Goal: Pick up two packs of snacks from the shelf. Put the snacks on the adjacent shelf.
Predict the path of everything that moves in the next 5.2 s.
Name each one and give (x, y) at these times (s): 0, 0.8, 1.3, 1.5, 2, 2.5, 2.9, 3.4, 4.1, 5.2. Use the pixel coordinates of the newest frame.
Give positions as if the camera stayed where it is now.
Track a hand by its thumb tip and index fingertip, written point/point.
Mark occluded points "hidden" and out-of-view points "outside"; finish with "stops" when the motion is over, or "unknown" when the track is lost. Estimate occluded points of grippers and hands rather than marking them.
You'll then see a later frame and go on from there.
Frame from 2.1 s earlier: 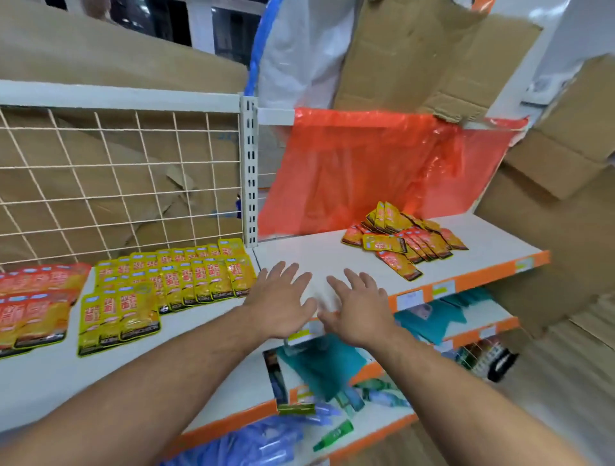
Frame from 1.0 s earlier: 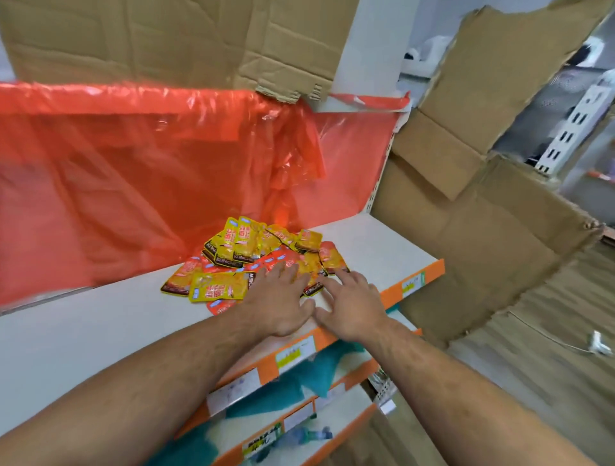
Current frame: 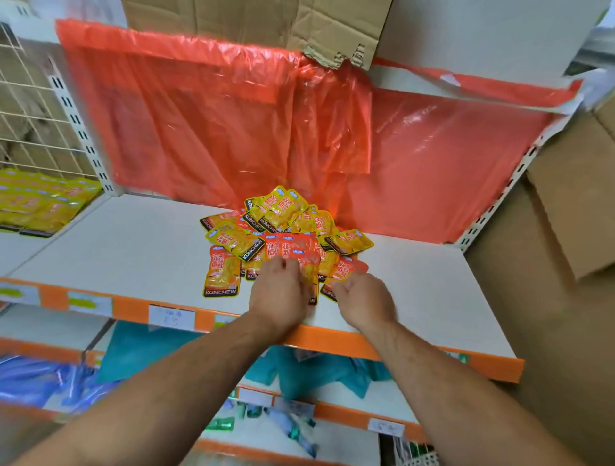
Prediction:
red snack pack: (306, 276) (305, 283) (268, 277) (214, 280) outside outside outside outside outside outside
red snack pack: (344, 274) (351, 279) (307, 273) (264, 274) (45, 296) outside outside outside outside outside
left hand: (306, 282)/(295, 274) (289, 283)/(285, 279) (262, 289)/(248, 284) (216, 293)/(208, 284) outside outside outside outside outside outside
right hand: (333, 281)/(347, 293) (354, 284)/(355, 287) (308, 278)/(315, 267) (261, 285)/(273, 271) (22, 319)/(21, 310) outside outside outside outside outside

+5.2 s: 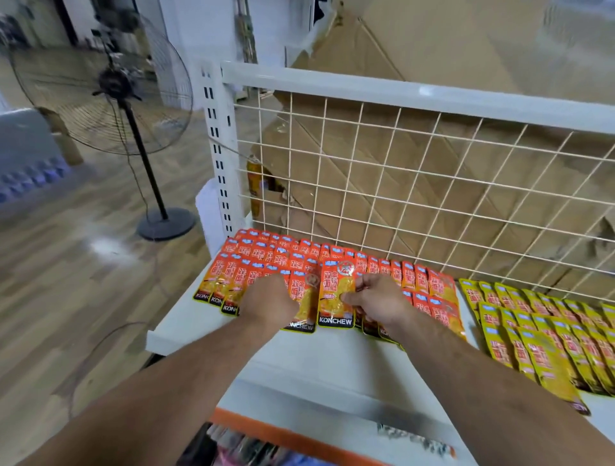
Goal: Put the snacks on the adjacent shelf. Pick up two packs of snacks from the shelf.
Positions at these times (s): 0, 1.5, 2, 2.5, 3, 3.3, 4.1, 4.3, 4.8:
red snack pack: (302, 301) (288, 300) (288, 302) (289, 304) hidden hidden hidden hidden hidden
red snack pack: (337, 293) (319, 308) (313, 305) (307, 302) stops
left hand: (290, 302)/(281, 301) (292, 290)/(288, 259) (325, 302)/(331, 274) (475, 382)/(473, 338) outside outside outside outside outside
right hand: (342, 300)/(355, 296) (330, 303)/(339, 294) (328, 322)/(346, 288) (469, 399)/(496, 355) outside outside outside outside outside

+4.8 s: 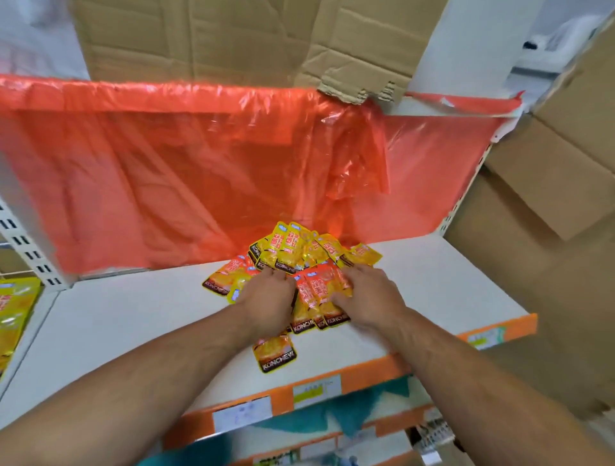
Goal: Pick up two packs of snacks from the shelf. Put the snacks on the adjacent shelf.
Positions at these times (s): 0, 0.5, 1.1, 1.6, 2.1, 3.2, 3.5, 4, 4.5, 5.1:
yellow snack pack: (240, 286) (240, 286) (240, 286) (253, 287) (266, 288) (38, 370) outside outside outside outside
yellow snack pack: (361, 256) (361, 256) (361, 256) (338, 269) (315, 283) (101, 357) outside outside outside outside
left hand: (286, 303)/(288, 291) (329, 296)/(315, 276) (312, 289)/(295, 274) (301, 292)/(301, 282) (262, 297)/(246, 255) (11, 406)/outside outside outside outside outside
right hand: (330, 292)/(340, 266) (351, 281)/(362, 258) (346, 264)/(355, 262) (343, 273)/(356, 268) (326, 287)/(332, 287) (96, 376)/(102, 373) outside outside outside outside

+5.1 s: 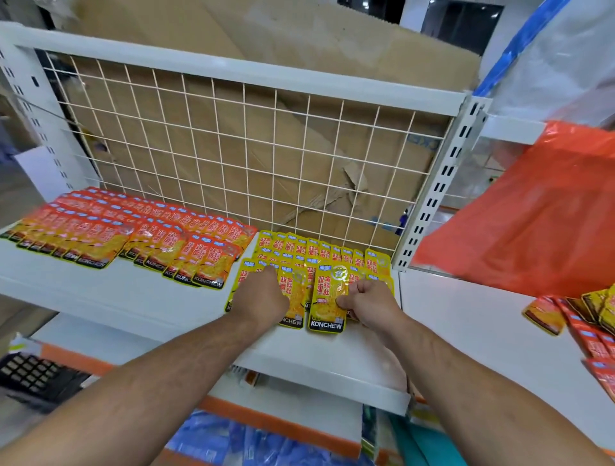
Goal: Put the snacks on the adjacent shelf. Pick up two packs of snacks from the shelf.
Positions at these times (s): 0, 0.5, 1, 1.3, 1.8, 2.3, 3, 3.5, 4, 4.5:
yellow snack pack: (293, 298) (291, 298) (283, 296) (283, 295) (279, 295) (275, 295) (275, 295) hidden hidden hidden
yellow snack pack: (329, 299) (319, 302) (311, 300) (310, 297) (306, 298) stops
left hand: (277, 297)/(271, 283) (290, 277)/(288, 247) (277, 278)/(276, 245) (279, 280)/(276, 248) (292, 282)/(292, 251) (383, 339)/(390, 303) outside outside outside outside/(612, 388)
right hand: (337, 303)/(358, 304) (326, 306)/(336, 303) (318, 299)/(324, 302) (321, 295)/(324, 300) (316, 292)/(324, 291) (394, 361)/(413, 320) outside outside outside outside

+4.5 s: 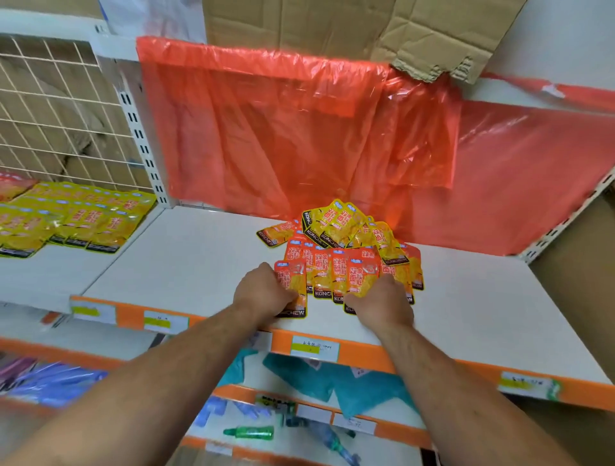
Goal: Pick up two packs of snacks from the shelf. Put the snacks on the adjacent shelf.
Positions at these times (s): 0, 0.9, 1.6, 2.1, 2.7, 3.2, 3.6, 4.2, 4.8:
red snack pack: (291, 287) (280, 281) (100, 284) outside outside outside outside outside outside
red snack pack: (361, 278) (346, 283) (142, 280) outside outside outside outside outside outside
left hand: (297, 292)/(275, 280) (274, 295)/(272, 282) (80, 300)/(76, 289) outside outside outside outside outside outside
right hand: (346, 294)/(378, 284) (350, 285)/(355, 294) (146, 292)/(140, 290) outside outside outside outside outside outside

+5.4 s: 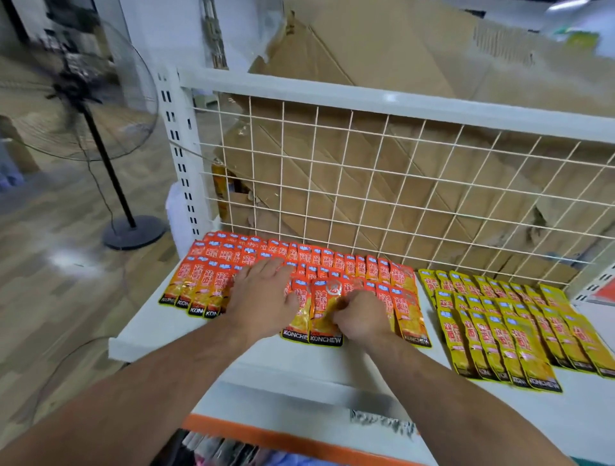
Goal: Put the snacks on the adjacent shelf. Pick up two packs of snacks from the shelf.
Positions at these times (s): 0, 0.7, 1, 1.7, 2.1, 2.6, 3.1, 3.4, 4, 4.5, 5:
red snack pack: (326, 311) (321, 315) (324, 318) (332, 325) hidden hidden hidden hidden hidden hidden hidden
left hand: (296, 290)/(292, 261) (302, 298)/(302, 267) (333, 305)/(335, 277) (589, 437)/(584, 388) outside outside outside outside outside outside outside
right hand: (335, 314)/(338, 317) (333, 301)/(347, 295) (338, 322)/(352, 295) (595, 456)/(613, 417) outside outside outside outside outside outside outside

